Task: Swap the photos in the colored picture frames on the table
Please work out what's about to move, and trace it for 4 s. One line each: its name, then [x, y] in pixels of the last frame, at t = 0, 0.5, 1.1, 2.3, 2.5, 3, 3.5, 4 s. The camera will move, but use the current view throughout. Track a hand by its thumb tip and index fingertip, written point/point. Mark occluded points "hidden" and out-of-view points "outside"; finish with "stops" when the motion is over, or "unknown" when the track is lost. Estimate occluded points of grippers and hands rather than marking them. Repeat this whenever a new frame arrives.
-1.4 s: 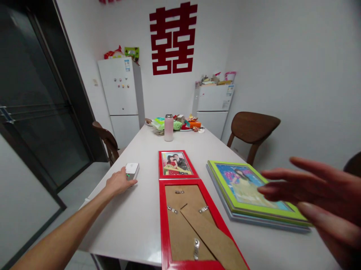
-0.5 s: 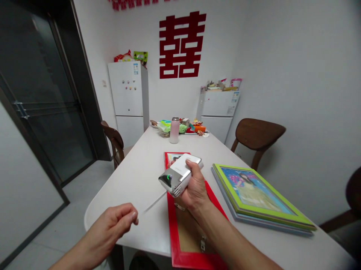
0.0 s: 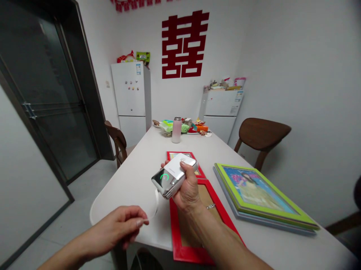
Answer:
white power bank with cable: [174, 175] [185, 169] [178, 169] [125, 180] [126, 186] stops
red frame with purple wedding photo: [195, 225] [195, 225] [195, 225] [202, 209] [201, 215] [201, 215] [200, 215] [198, 212]
left hand: [143, 219]/[144, 224] [120, 215]/[122, 223] [162, 201]/[164, 199] [126, 183]/[121, 187] [122, 183]/[116, 184] [191, 211]/[183, 189] [180, 210]/[178, 188] [178, 212]/[177, 189]
right hand: [183, 161]/[177, 158] [192, 158]/[185, 153] [188, 155]/[180, 146] [214, 189]/[209, 183] [219, 208]/[212, 206] [217, 205]/[212, 207] [217, 210]/[210, 207] [207, 248]/[199, 247]

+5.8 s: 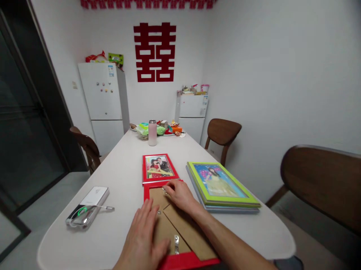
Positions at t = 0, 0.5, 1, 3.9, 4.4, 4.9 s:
red frame with purple wedding photo: [174, 221] [173, 208] [187, 177] [221, 180] stops
red frame for red-dress couple photo: [159, 167] [159, 167] hidden [167, 210] [167, 212] [170, 215]
left hand: [160, 237]/[161, 208] [160, 256]/[173, 232] unknown
right hand: [167, 186]/[167, 190] [214, 230]/[206, 230] [222, 188]/[211, 179] [179, 228]/[176, 214] [178, 229]/[170, 211] [187, 209]/[180, 204]

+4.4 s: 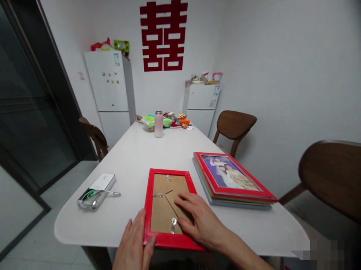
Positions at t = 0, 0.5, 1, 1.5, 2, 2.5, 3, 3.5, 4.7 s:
red frame for red-dress couple photo: [171, 202] [173, 205] [172, 205] [171, 204] [173, 204] [172, 205] [173, 205] [179, 230] [178, 207]
brown frame backing board: [171, 202] [172, 205] [171, 205] [170, 204] [173, 204] [172, 205] [172, 205] [167, 198] [129, 209]
left hand: [149, 236]/[147, 212] [151, 212]/[144, 192] [150, 209]/[148, 191] [150, 209]/[148, 191] [149, 211]/[149, 191] [150, 210]/[149, 191] [149, 209]/[148, 192] [153, 201]/[152, 190] [116, 217]/[114, 198]
right hand: [181, 219]/[174, 201] [192, 200]/[184, 195] [186, 195]/[182, 194] [170, 226]/[167, 226] [154, 196]/[155, 199] [167, 180]/[167, 182] [172, 215]/[172, 201] [176, 208]/[170, 193] [200, 204]/[197, 186]

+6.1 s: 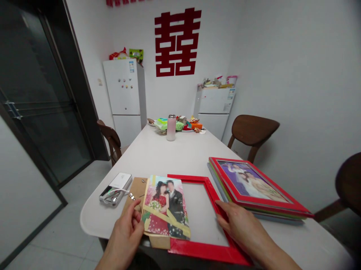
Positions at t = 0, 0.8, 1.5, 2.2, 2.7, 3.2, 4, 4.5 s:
red frame for red-dress couple photo: [200, 212] [199, 212] [199, 212] [199, 212] [199, 212] [199, 212] [199, 212] [215, 204]
brown frame backing board: [139, 201] [139, 201] [139, 201] [139, 201] [143, 209] [143, 200] [202, 204] [219, 202]
photo of couple with red dress: [165, 206] [171, 188] [202, 206] [197, 208] [194, 210] [198, 210] hidden hidden
left hand: [144, 218]/[143, 201] [167, 212]/[173, 188] [182, 220]/[175, 195] [190, 238]/[186, 214] [148, 249]/[153, 211] [134, 225]/[132, 204] [209, 267]/[196, 214] [174, 236]/[177, 209]
right hand: [220, 212]/[215, 205] [184, 178]/[178, 174] [211, 191]/[203, 181] [205, 192]/[203, 188] [189, 202]/[188, 191] [159, 233]/[153, 203] [235, 229]/[216, 206] [218, 228]/[213, 214]

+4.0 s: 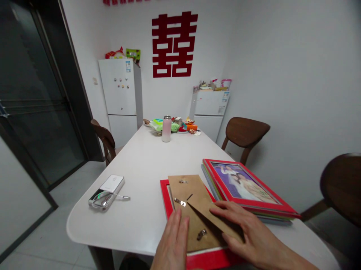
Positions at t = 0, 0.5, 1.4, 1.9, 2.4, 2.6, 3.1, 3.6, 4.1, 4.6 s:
red frame for red-dress couple photo: [193, 218] [206, 207] [199, 203] [190, 203] [185, 203] [184, 202] [178, 204] [178, 203] [180, 207] [179, 207]
brown frame backing board: [193, 208] [211, 206] [202, 202] [194, 201] [186, 200] [185, 200] [176, 201] [173, 199] [175, 206] [173, 203]
left hand: outside/[188, 217] [166, 241]/[170, 212] [172, 245]/[177, 215] [181, 250]/[178, 217] [183, 252]/[178, 219] [182, 251]/[177, 223] [180, 256]/[176, 229] [180, 254]/[176, 230] [181, 258]/[175, 231] [181, 258]/[176, 226]
right hand: [227, 233]/[209, 210] [210, 232]/[205, 218] [201, 230]/[199, 219] [209, 211]/[200, 204] [203, 201]/[198, 203] [203, 200]/[199, 203] [193, 212]/[187, 211] [188, 233]/[179, 235] [170, 194]/[168, 197] [166, 198]/[165, 203]

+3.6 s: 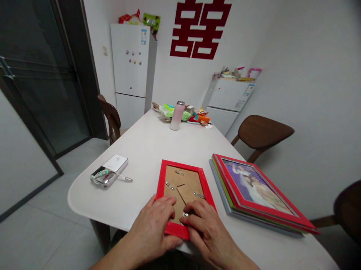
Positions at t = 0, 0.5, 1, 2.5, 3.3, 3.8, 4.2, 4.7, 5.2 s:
red frame with purple wedding photo: [257, 188] [257, 188] [257, 188] [257, 188] [277, 213] [212, 182] [188, 167] [201, 174] [201, 174]
red frame for red-dress couple photo: [184, 195] [185, 199] [184, 198] [228, 170] [266, 180] [213, 160] [189, 148] [203, 153] [203, 153]
photo of couple with red dress: hidden hidden hidden [246, 171] [278, 181] [218, 159] [191, 146] [229, 151] [229, 151]
stack of green and gray frames: [259, 223] [259, 223] [259, 223] [259, 223] [270, 220] [211, 190] [187, 172] [200, 181] [200, 181]
left hand: [178, 244]/[176, 220] [179, 249]/[176, 221] [178, 248]/[176, 216] [251, 193]/[213, 160] [262, 196]/[244, 176] [199, 163]/[195, 162] [173, 151]/[169, 151] [245, 130]/[219, 91] [190, 112]/[206, 144]
right hand: [190, 226]/[180, 226] [174, 183]/[171, 186] [169, 186]/[167, 192] [244, 177]/[232, 171] [289, 177]/[275, 181] [233, 167]/[223, 167] [210, 150]/[205, 149] [242, 133]/[258, 91] [237, 125]/[222, 152]

